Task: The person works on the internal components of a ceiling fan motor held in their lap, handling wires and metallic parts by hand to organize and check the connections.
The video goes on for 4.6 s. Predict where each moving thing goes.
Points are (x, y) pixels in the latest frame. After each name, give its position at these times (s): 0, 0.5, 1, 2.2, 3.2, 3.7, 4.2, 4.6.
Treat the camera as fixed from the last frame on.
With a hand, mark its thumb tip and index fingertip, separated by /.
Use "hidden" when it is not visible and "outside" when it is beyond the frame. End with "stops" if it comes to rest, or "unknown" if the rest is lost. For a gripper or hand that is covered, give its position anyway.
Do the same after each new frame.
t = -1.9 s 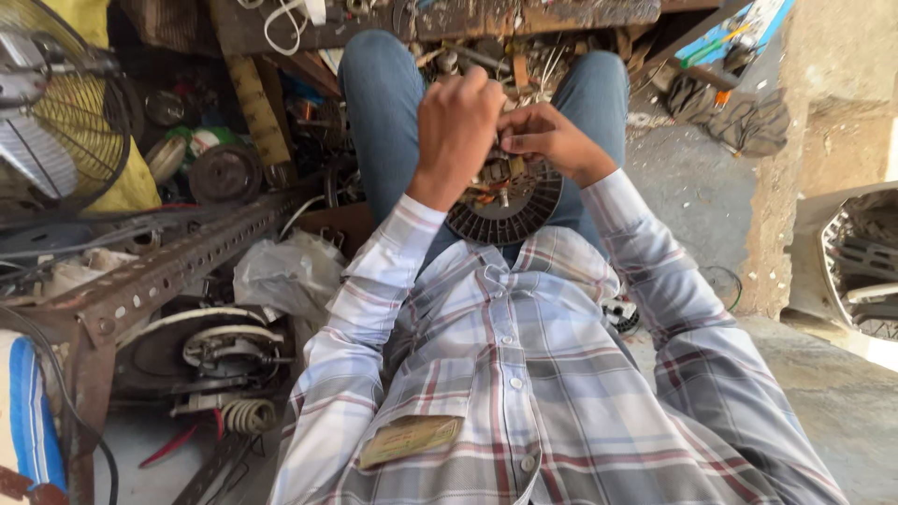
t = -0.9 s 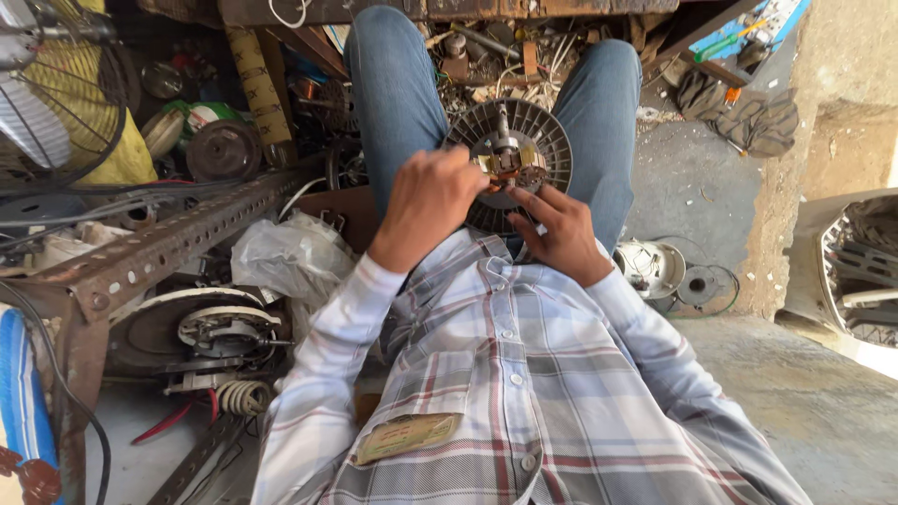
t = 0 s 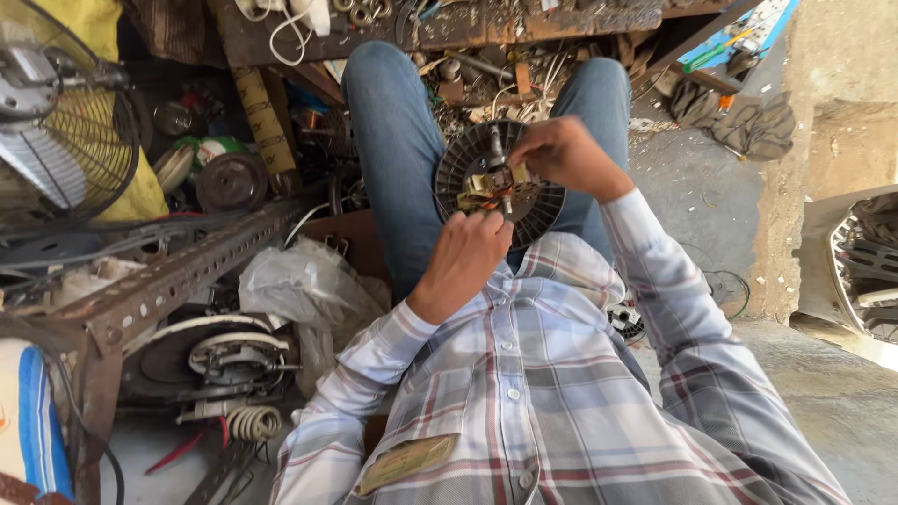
left hand: (502, 228)/(502, 228) (482, 163)/(465, 166) (521, 104)/(517, 110) (525, 90)/(517, 97) (485, 169)/(463, 176) (516, 104)/(506, 116) (500, 250)/(495, 239) (479, 150)/(463, 153)
right hand: (522, 155)/(513, 150) (504, 243)/(503, 198) (512, 154)/(505, 147) (514, 150)/(509, 138) (518, 236)/(515, 203) (503, 159)/(497, 149) (527, 167)/(533, 171) (514, 234)/(509, 207)

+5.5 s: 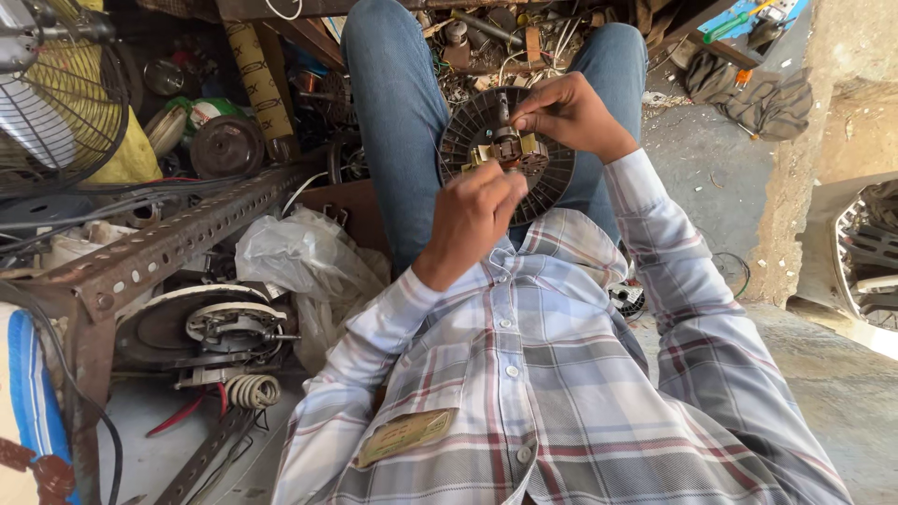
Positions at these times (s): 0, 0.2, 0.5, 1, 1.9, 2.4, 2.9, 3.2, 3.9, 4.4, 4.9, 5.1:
ceiling fan motor assembly with round ribbed base: (507, 151) (514, 153) (528, 162) (510, 151) (511, 168) (504, 160) stops
left hand: (525, 186)/(517, 183) (523, 157)/(517, 156) (542, 97)/(538, 95) (510, 209)/(509, 202) (518, 72)/(503, 74) (507, 232)/(506, 221) (504, 123)/(485, 117) (523, 98)/(503, 91) (524, 179)/(525, 156) (507, 234)/(502, 222) (497, 121)/(478, 125) (514, 97)/(500, 95)
right hand: (517, 126)/(512, 119) (527, 122)/(525, 117) (539, 117)/(535, 109) (533, 177)/(526, 170) (504, 126)/(497, 119) (538, 134)/(540, 134) (518, 208)/(512, 181) (513, 115)/(511, 108) (511, 127)/(508, 121) (536, 117)/(537, 114) (521, 200)/(517, 182) (540, 112)/(540, 103)

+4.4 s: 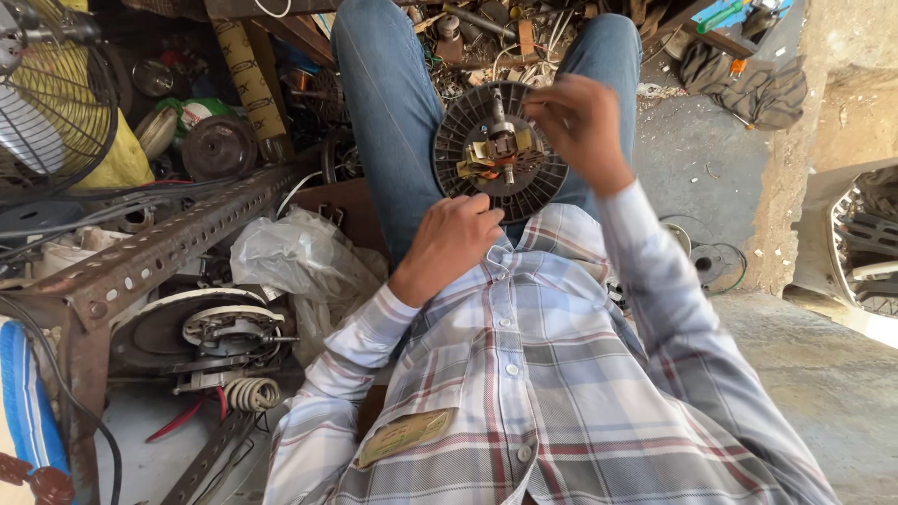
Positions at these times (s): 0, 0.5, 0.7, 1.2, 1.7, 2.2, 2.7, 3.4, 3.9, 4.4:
left hand: (503, 231)/(497, 218) (490, 116)/(471, 120) (507, 91)/(492, 89) (500, 201)/(500, 201) (482, 191)/(463, 190) (497, 98)/(485, 96) (496, 52)/(481, 68) (496, 226)/(494, 216) (481, 123)/(465, 129) (511, 96)/(499, 114)
right hand: (529, 111)/(531, 108) (516, 195)/(512, 177) (534, 106)/(533, 96) (516, 137)/(513, 131) (516, 193)/(505, 172) (531, 150)/(543, 155) (502, 115)/(496, 110) (530, 117)/(528, 115) (507, 200)/(505, 174) (506, 117)/(498, 112)

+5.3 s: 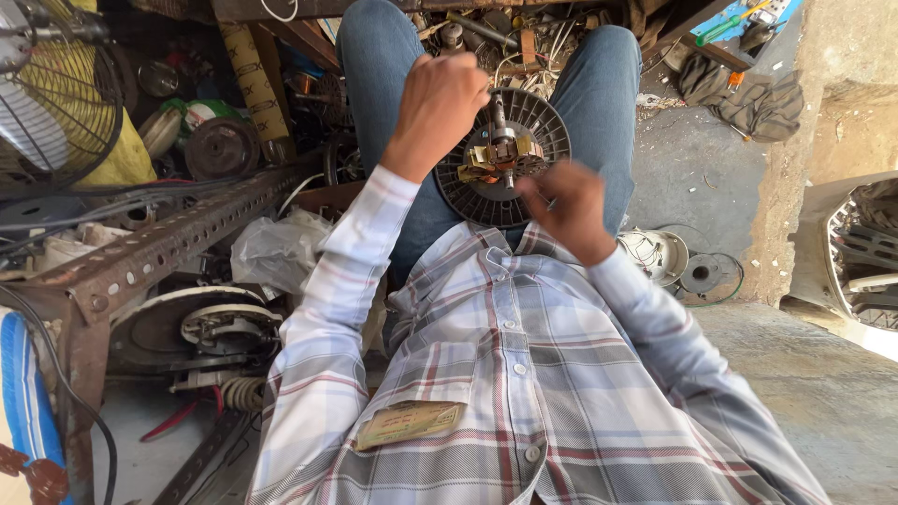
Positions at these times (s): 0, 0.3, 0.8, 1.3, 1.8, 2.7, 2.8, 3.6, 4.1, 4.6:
left hand: (490, 93)/(474, 100) (513, 65)/(505, 77) (501, 210)/(494, 212) (481, 119)/(474, 115) (519, 137)/(511, 152) (500, 104)/(489, 100) (514, 88)/(500, 88) (497, 211)/(490, 203) (481, 100)/(465, 104) (523, 127)/(514, 145)
right hand: (519, 179)/(530, 168) (502, 115)/(493, 108) (531, 130)/(534, 120) (514, 202)/(510, 172) (513, 125)/(505, 121) (527, 164)/(538, 166) (533, 115)/(540, 111) (515, 187)/(513, 172) (525, 175)/(525, 176) (515, 124)/(508, 117)

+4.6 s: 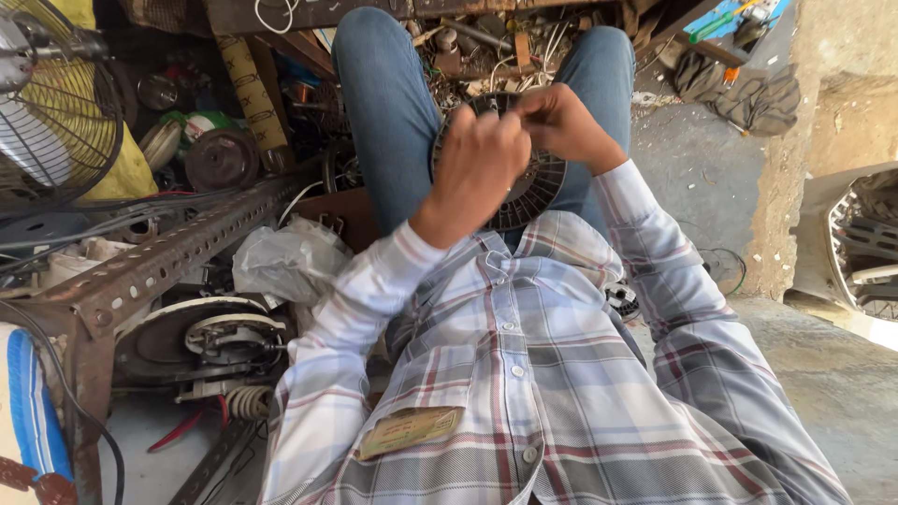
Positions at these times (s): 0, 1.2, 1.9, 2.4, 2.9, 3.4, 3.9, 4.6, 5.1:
ceiling fan motor assembly with round ribbed base: (516, 168) (502, 164) (499, 157) (496, 163) (494, 145) (495, 162) (493, 164) (496, 164) (486, 173)
left hand: (520, 139)/(511, 156) (509, 78)/(502, 87) (488, 205)/(476, 204) (495, 92)/(480, 90) (503, 187)/(501, 193) (480, 153)/(466, 156) (472, 150)/(458, 148) (478, 123)/(464, 125) (476, 109)/(466, 110)
right hand: (513, 134)/(506, 127) (500, 130)/(492, 120) (518, 200)/(503, 178) (529, 123)/(537, 126) (525, 124)/(524, 118) (505, 209)/(501, 179) (502, 207)/(501, 183) (503, 196)/(505, 182) (488, 185)/(479, 157)

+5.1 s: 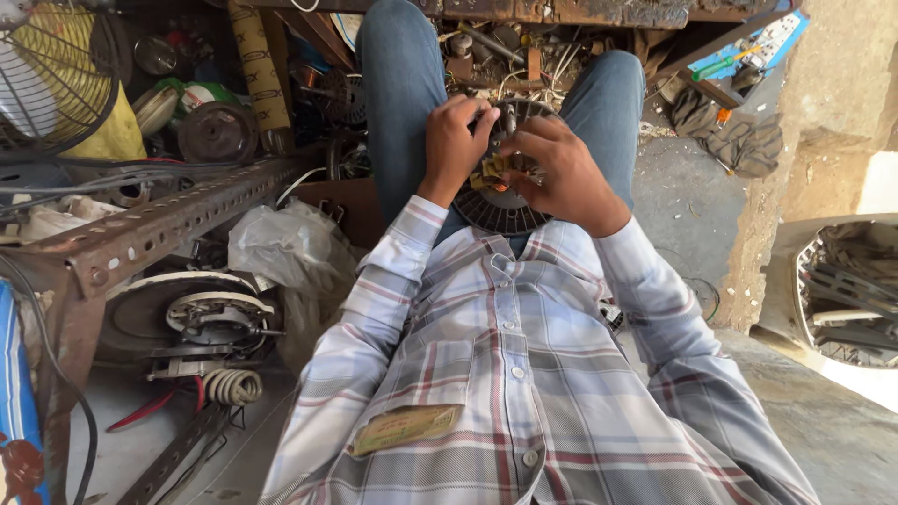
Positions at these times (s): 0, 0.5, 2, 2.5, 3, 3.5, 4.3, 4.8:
ceiling fan motor assembly with round ribbed base: (502, 168) (503, 165) (512, 157) (513, 163) (509, 159) (507, 163) (510, 156) (514, 154)
left hand: (498, 105)/(486, 105) (499, 106)/(491, 106) (491, 165)/(471, 171) (538, 63)/(528, 67) (498, 226)/(502, 216) (493, 108)/(476, 114) (505, 228)/(504, 213) (506, 82)/(493, 91)
right hand: (507, 180)/(502, 150) (498, 178)/(498, 149) (513, 203)/(512, 182) (518, 116)/(511, 105) (546, 149)/(540, 147) (519, 193)/(529, 192) (539, 157)/(538, 151) (532, 181)/(542, 175)

